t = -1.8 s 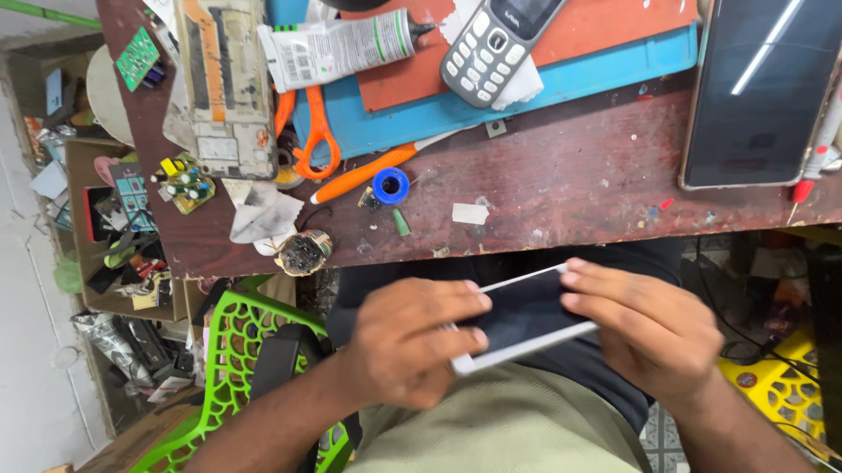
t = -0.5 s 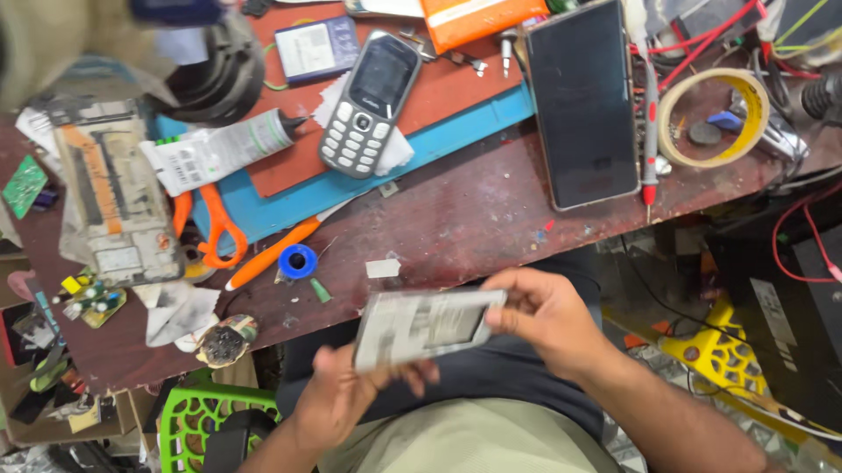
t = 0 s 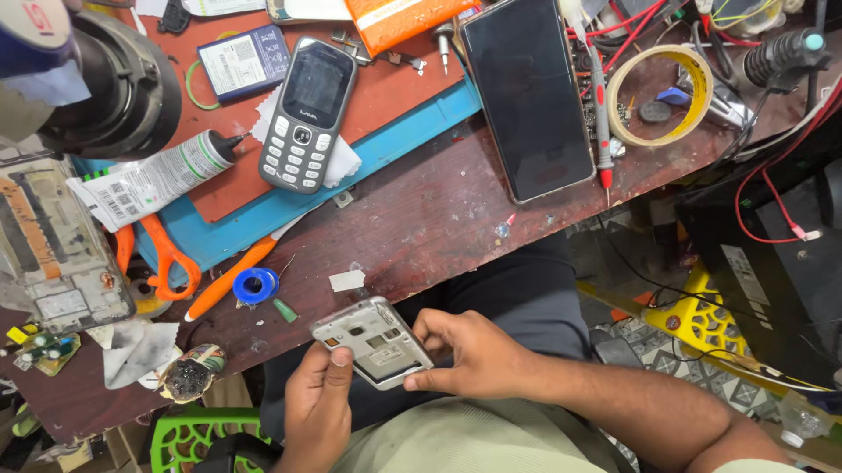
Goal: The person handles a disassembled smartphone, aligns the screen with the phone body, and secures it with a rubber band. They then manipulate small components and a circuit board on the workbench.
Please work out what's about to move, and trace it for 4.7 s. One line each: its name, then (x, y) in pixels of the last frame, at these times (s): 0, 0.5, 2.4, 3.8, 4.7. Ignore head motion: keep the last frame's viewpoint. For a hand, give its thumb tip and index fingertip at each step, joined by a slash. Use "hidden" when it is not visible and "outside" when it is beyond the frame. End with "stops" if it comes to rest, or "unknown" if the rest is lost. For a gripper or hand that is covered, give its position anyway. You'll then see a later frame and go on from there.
white smartphone: (372, 342) (352, 371) (386, 353) (405, 389) (354, 348)
green rubber band: (199, 87) (199, 87) hidden (456, 333) (439, 353)
left hand: (338, 360)/(359, 345) (312, 350)/(336, 329) (361, 340)/(378, 320) (400, 383)/(397, 367) (247, 367)/(294, 309)
right hand: (413, 385)/(422, 352) (410, 429)/(405, 382) (247, 60)/(286, 58) (451, 396)/(436, 316) (550, 424)/(521, 429)

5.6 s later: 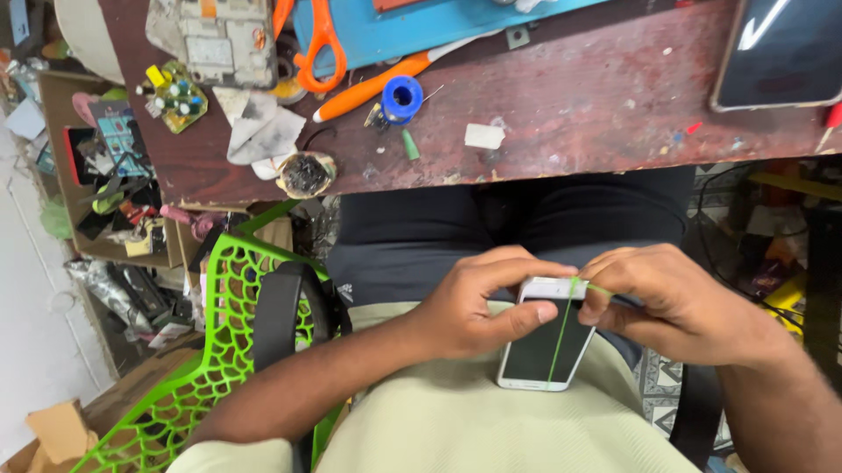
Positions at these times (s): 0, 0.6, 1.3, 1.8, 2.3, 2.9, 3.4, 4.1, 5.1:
white smartphone: (549, 336) (541, 339) (542, 338) (536, 340) (533, 343) (538, 341) (537, 339) (537, 337) (504, 295)
green rubber band: (564, 323) (562, 322) (555, 319) (548, 321) (553, 326) (554, 324) (544, 318) (556, 305) (523, 287)
left hand: (545, 313)/(565, 277) (539, 318)/(536, 301) (529, 298)/(547, 285) (542, 308)/(543, 294) (546, 318)/(538, 308) (543, 325)/(541, 304) (525, 318)/(525, 310) (559, 322)/(538, 307) (489, 250)/(502, 234)
right hand: (596, 319)/(593, 302) (588, 325)/(591, 303) (575, 325)/(574, 302) (575, 312)/(570, 301) (569, 328)/(585, 315) (575, 330)/(587, 324) (565, 332)/(575, 326) (573, 334)/(579, 321) (548, 358)/(552, 336)

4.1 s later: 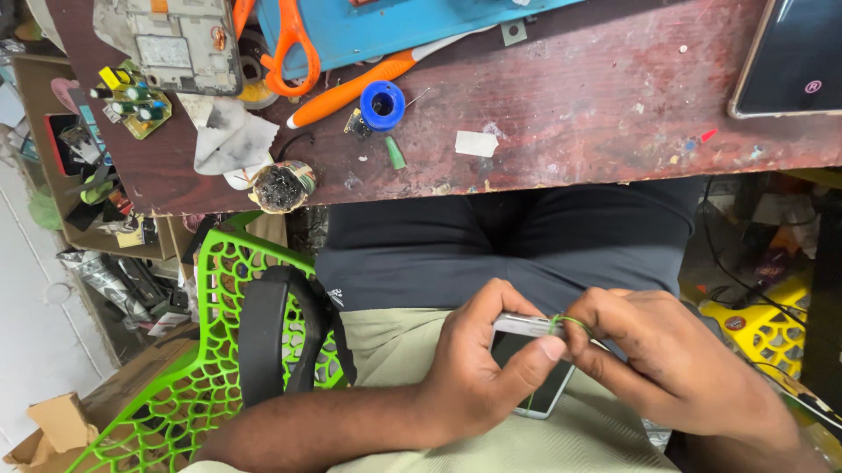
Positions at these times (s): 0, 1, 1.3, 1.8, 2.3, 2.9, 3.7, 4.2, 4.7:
white smartphone: (533, 367) (497, 323) (509, 299) (523, 261) (663, 222) outside outside stops
green rubber band: (554, 328) (518, 314) (522, 294) (519, 247) (654, 213) outside outside stops
left hand: (557, 346)/(535, 327) (481, 273)/(496, 253) (482, 247)/(497, 228) (455, 212)/(465, 227) (564, 253)/(575, 236) outside (550, 205)/(533, 191) (495, 254)/(485, 239) (487, 249)/(469, 235)
right hand: (572, 354)/(579, 340) (545, 374)/(549, 354) (563, 354)/(558, 344) (568, 278)/(549, 250) (755, 192)/(795, 109) (604, 233)/(638, 178) (628, 223)/(631, 200) (576, 153)/(584, 129) (580, 139)/(576, 89)

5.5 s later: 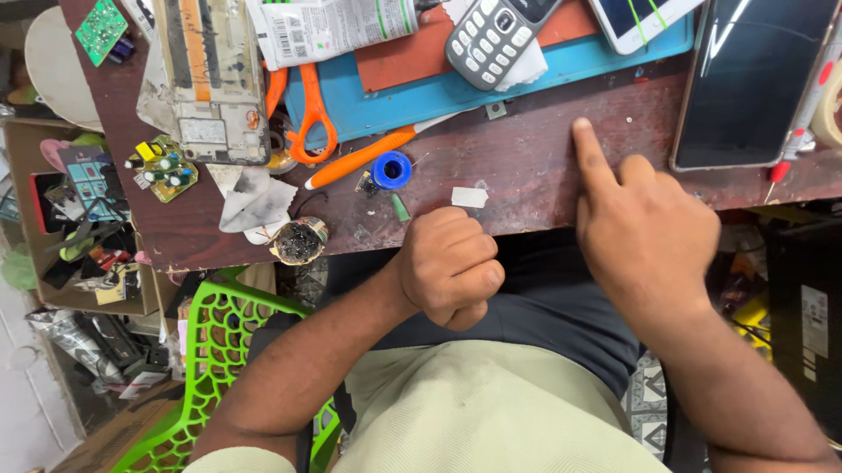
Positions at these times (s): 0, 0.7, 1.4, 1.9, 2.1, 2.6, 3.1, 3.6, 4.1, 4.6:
small white paper scrap: (468, 197) (468, 197) (470, 194) (538, 250) (511, 254) (512, 246) (520, 258) (516, 265) (512, 265) (522, 265)
left hand: (484, 291)/(471, 278) (469, 279)/(465, 261) (481, 213)/(470, 205) (531, 254)/(529, 249) (505, 254)/(505, 254) (500, 253)/(504, 249) (508, 262)/(513, 252) (507, 270)/(500, 264) (504, 262)/(507, 267) (519, 271)/(510, 263)
right hand: (588, 192)/(579, 124) (564, 202)/(557, 137) (569, 242)/(529, 239) (535, 263)/(529, 252) (525, 267)/(523, 256) (530, 264)/(527, 252) (530, 267)/(529, 259) (527, 273)/(525, 260) (524, 275)/(518, 260) (530, 273)/(527, 257)

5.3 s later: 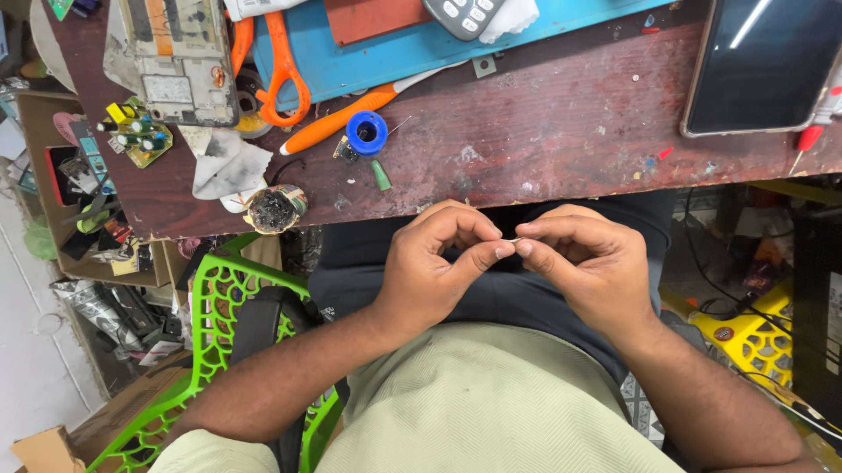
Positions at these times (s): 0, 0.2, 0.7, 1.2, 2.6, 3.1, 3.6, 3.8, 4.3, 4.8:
small white paper scrap: (510, 242) (510, 241) (519, 249) (519, 250) hidden hidden (554, 213) (548, 216) (532, 222) (519, 228)
left hand: (504, 247)/(493, 240) (502, 244)/(495, 241) (506, 252)/(501, 242) (515, 290)/(514, 259) (566, 392)/(674, 224) (604, 264)/(618, 229) (556, 224)/(551, 202) (534, 231)/(543, 213) (551, 225)/(559, 221) (511, 231)/(512, 218)
right hand: (525, 249)/(523, 231) (522, 251)/(521, 233) (516, 266)/(516, 239) (514, 265)/(524, 245) (651, 381)/(653, 173) (675, 221)/(501, 193) (720, 185)/(551, 142) (662, 207)/(553, 157) (555, 222)/(533, 220) (522, 237)/(526, 228)

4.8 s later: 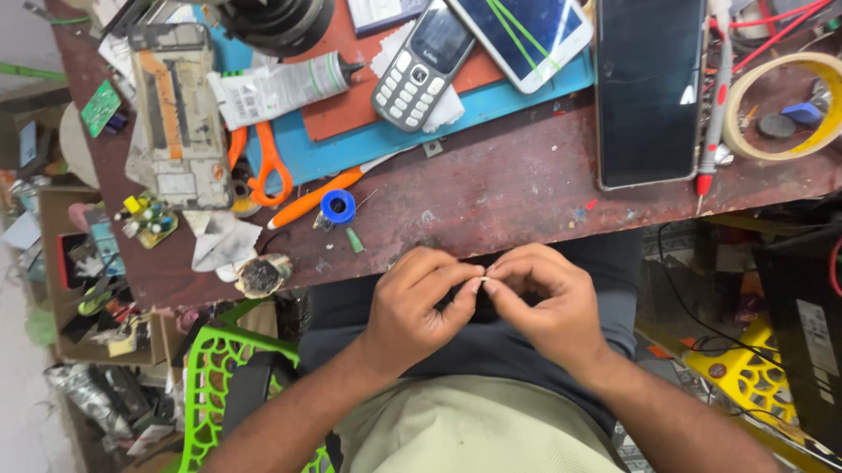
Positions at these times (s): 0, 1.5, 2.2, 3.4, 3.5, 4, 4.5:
flat metal strip with a hole: (433, 147) (433, 147) (433, 148) (437, 162) stops
left hand: (474, 281)/(472, 270) (446, 175)/(433, 178) (434, 153)/(419, 145) (445, 192)/(441, 182) (446, 192)/(439, 187) (503, 255)/(498, 240) (510, 254)/(502, 245)
right hand: (489, 287)/(492, 278) (485, 299)/(497, 290) (493, 302)/(506, 291) (489, 295)/(499, 284) (489, 298)/(499, 285) (534, 261)/(535, 224) (531, 254)/(527, 243)

